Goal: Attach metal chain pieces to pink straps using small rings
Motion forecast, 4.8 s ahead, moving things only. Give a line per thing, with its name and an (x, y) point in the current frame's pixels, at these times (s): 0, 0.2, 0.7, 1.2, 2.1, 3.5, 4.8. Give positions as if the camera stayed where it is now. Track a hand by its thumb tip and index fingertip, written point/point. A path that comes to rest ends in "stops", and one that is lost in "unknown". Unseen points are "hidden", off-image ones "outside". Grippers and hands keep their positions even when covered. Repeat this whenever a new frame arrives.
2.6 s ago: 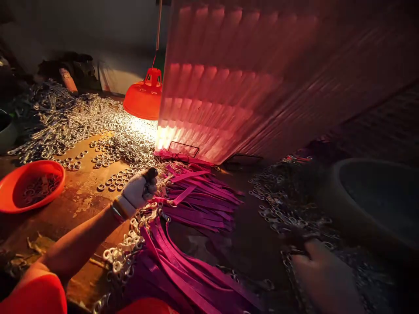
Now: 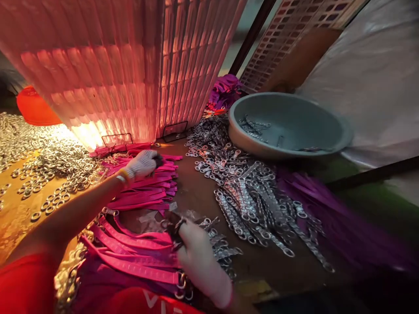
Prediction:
handful of small metal rings: hidden hidden hidden hidden (103, 266) (136, 284) (131, 294)
right hand: (178, 239)/(165, 233) (176, 234)/(162, 225) (173, 250)/(164, 246) (173, 254)/(163, 253) (236, 199)/(239, 197) (166, 266)/(150, 257) (161, 262)/(150, 246)

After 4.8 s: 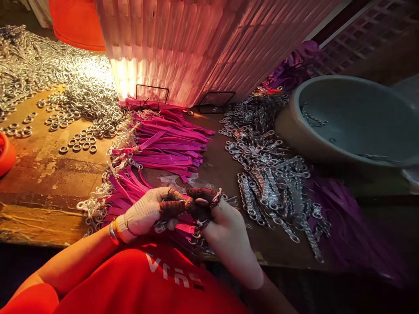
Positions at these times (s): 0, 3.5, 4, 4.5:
handful of small metal rings: (162, 225) (169, 215) (161, 235) (152, 258)

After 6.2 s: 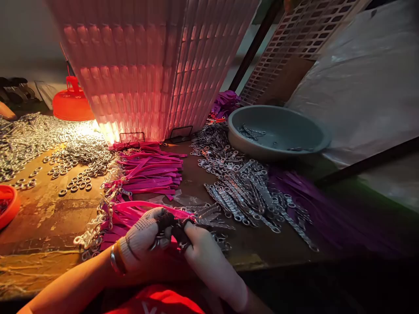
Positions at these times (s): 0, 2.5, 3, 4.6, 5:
handful of small metal rings: (159, 239) hidden (144, 215) hidden hidden
pink strap: (157, 208) (156, 220) hidden hidden hidden
left hand: (176, 219)/(170, 230) (127, 212)/(129, 214) (148, 194)/(155, 198) (189, 296)/(188, 294) outside/(199, 313)
right hand: (183, 237)/(177, 241) (202, 238)/(199, 235) (209, 200)/(210, 200) (211, 193)/(214, 187) (199, 194)/(204, 189)

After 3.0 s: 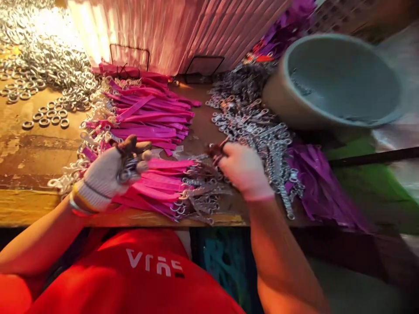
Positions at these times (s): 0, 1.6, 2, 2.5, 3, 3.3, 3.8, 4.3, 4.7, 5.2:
handful of small metal rings: (130, 168) hidden hidden (146, 200) (148, 169) (157, 159) (151, 166) (147, 168) (145, 167) (152, 169)
metal chain piece: hidden hidden hidden hidden hidden hidden hidden hidden (223, 149) (200, 154)
left hand: (138, 141)/(147, 148) (165, 232)/(164, 230) (172, 248)/(172, 245) (171, 183)/(160, 189) (171, 149)/(169, 159) (176, 145)/(167, 148) (169, 151)/(167, 155) (165, 149)/(160, 158) (162, 151)/(160, 155) (166, 159)/(162, 160)
right hand: (212, 158)/(212, 158) (214, 151)/(219, 145) (199, 150)/(206, 145) (205, 152)/(210, 149) (227, 150)/(224, 149) (224, 151)/(220, 151) (231, 162)/(230, 162) (229, 158)/(227, 156) (226, 159)/(223, 155) (183, 168)/(174, 160)

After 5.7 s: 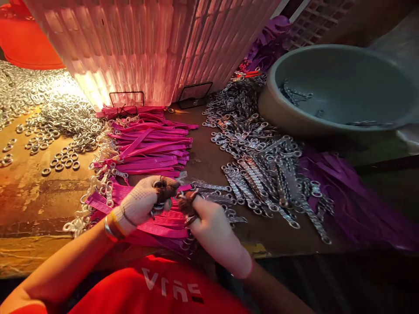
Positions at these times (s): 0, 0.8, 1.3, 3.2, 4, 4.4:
handful of small metal rings: (159, 205) (152, 208) (161, 218) hidden (162, 243) (164, 226)
metal chain piece: (190, 199) (185, 196) (181, 203) (183, 206) (183, 218) (184, 211)
left hand: (175, 183)/(175, 186) (175, 185)/(168, 200) (179, 205)/(170, 215) unknown
right hand: (185, 206)/(181, 212) (193, 211)/(183, 209) (193, 215)/(187, 214) (187, 208)/(168, 195) (196, 225)/(192, 225) (194, 218)/(193, 221)

